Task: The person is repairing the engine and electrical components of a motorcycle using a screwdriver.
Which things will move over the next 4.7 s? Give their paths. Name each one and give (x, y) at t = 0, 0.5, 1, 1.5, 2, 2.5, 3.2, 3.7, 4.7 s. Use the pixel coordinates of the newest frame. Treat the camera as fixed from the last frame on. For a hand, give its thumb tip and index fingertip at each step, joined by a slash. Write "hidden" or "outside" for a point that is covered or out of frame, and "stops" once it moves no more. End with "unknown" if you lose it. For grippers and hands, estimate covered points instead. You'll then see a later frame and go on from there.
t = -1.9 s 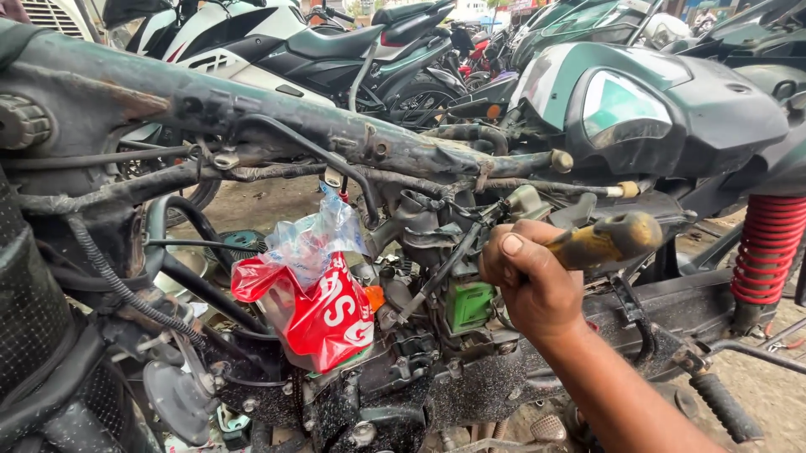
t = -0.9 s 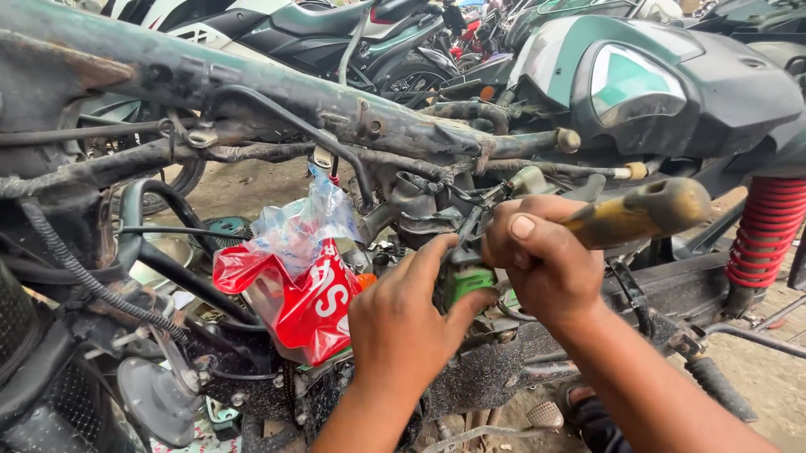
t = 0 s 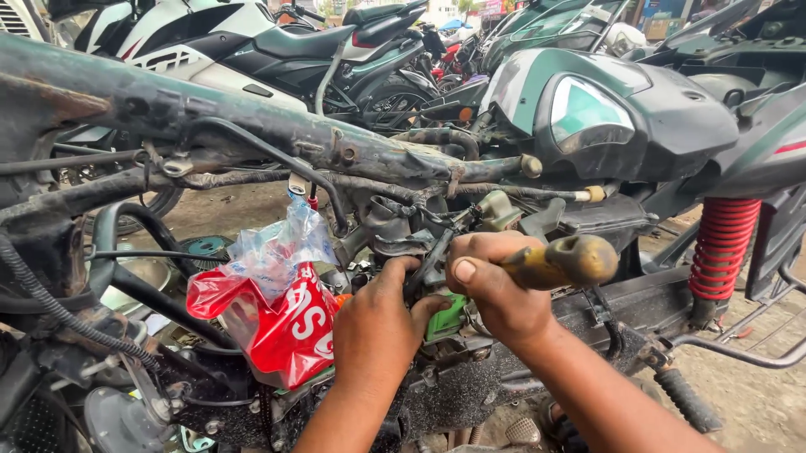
yellow and black screwdriver: (531, 267) (517, 263) (513, 256) (547, 258) (565, 292) (562, 293) (555, 358) (563, 386) (504, 379)
right hand: (458, 267)/(465, 289) (458, 266)/(464, 288) (457, 263)/(465, 283) (496, 252)/(503, 281) (538, 259)/(524, 291) (542, 258)/(523, 290) (533, 316)/(518, 319) (537, 373)/(503, 333) (481, 357)/(473, 325)

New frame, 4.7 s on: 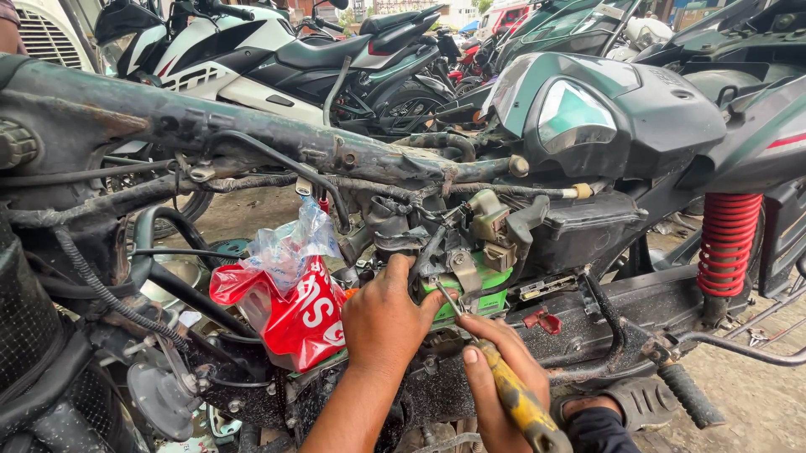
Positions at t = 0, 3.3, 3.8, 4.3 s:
yellow and black screwdriver: (499, 370) hidden hidden (526, 397)

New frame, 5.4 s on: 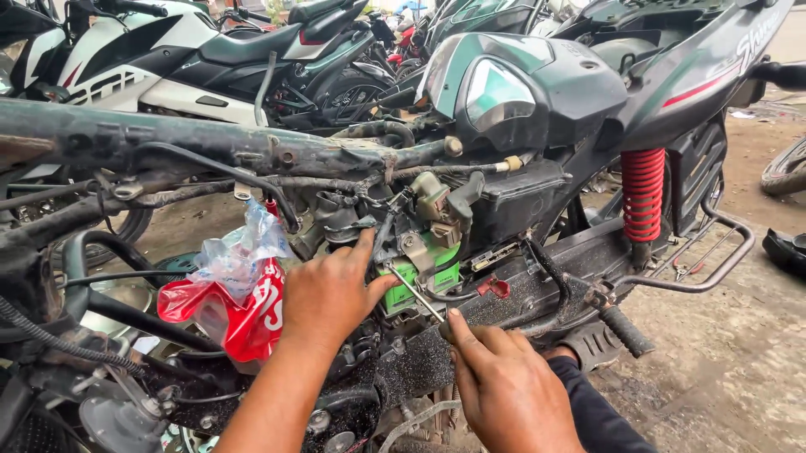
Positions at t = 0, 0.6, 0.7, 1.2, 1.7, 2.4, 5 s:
right hand: (455, 360)/(449, 310) (444, 364)/(441, 319) (445, 362)/(438, 316) (443, 361)/(440, 324) (443, 355)/(439, 319) (440, 356)/(437, 318) unknown

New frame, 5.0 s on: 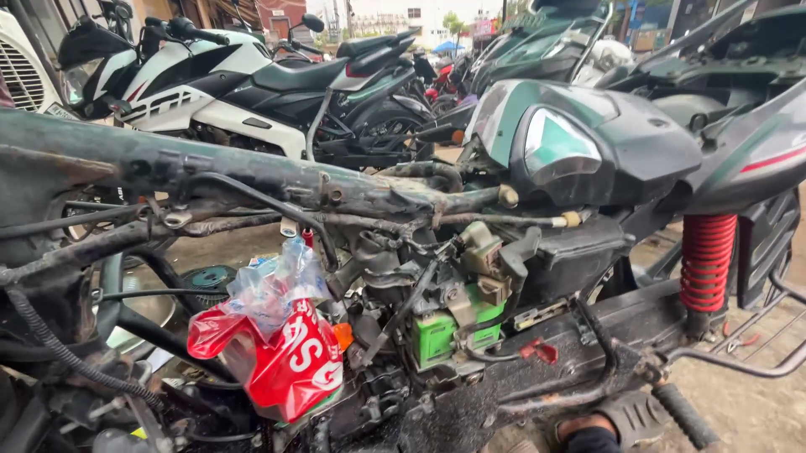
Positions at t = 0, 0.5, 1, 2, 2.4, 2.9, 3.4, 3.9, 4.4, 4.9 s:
yellow and black screwdriver: hidden (506, 403) (510, 372) (522, 345) (516, 343) (506, 349) (497, 372) (478, 393) stops

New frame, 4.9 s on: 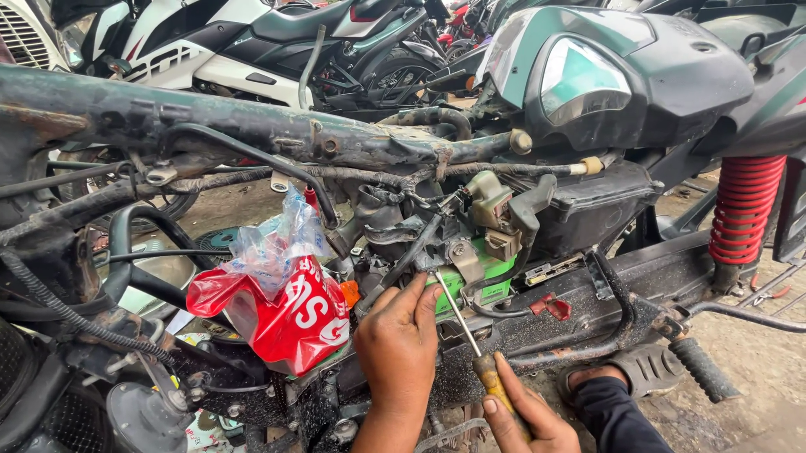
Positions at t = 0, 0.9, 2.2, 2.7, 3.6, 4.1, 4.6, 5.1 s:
yellow and black screwdriver: (487, 372) (480, 365) (540, 341) (508, 354) (487, 367) (475, 388) (486, 376) (477, 378)
left hand: (433, 287)/(422, 275) (432, 285)/(422, 275) (463, 284)/(486, 287) (448, 290)/(471, 290) (439, 302)/(461, 295) (428, 308)/(450, 301) (442, 302)/(465, 299) (439, 306)/(458, 305)
right hand: (488, 399)/(500, 358) (480, 390)/(491, 351) (493, 326)/(492, 298) (472, 334)/(473, 320) (449, 350)/(456, 334) (438, 366)/(448, 350) (454, 365)/(457, 345) (451, 371)/(448, 348)

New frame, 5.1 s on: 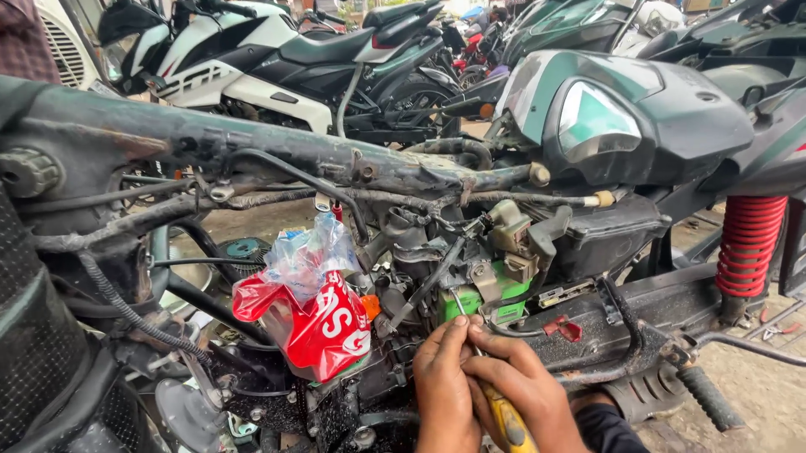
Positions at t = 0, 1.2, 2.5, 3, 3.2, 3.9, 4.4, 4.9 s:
yellow and black screwdriver: (492, 391) (480, 387) (467, 379) (547, 331) (548, 326) (529, 346) outside outside
left hand: (457, 322)/(475, 322) (450, 322)/(470, 323) (440, 326)/(459, 331) (478, 313)/(494, 308) (479, 309)/(495, 303) (463, 325)/(478, 318) (517, 401)/(521, 394) (496, 374)/(468, 342)
right hand: (469, 383)/(467, 361) (460, 382)/(458, 362) (453, 361)/(455, 351) (526, 333)/(516, 323) (533, 333)/(522, 316) (497, 349)/(487, 333) outside outside/(621, 409)

